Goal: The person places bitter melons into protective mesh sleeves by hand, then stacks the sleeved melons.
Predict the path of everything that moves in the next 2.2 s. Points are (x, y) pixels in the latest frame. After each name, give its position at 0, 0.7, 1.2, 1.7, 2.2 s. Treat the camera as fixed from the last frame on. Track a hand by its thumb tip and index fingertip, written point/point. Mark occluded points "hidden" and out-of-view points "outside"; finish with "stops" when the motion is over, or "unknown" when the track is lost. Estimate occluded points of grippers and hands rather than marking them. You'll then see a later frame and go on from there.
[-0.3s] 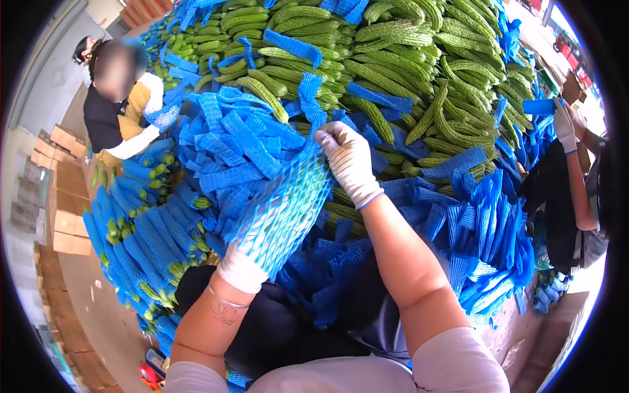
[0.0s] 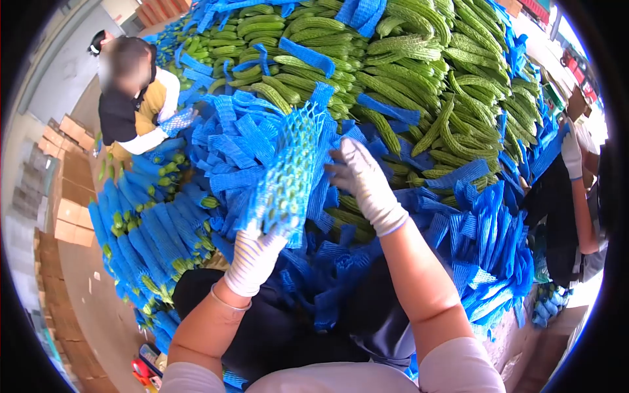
bitter melon in blue mesh sleeve: (288, 177) (147, 242) (180, 372) (206, 307) hidden
left hand: (295, 223)/(282, 194) (106, 222)/(142, 200) (173, 367)/(171, 359) (212, 302)/(189, 301) (197, 287)/(195, 277)
right hand: (342, 144)/(339, 144) (342, 146)/(313, 157) (307, 185)/(304, 179) (328, 217)/(331, 209) (280, 279)/(277, 264)

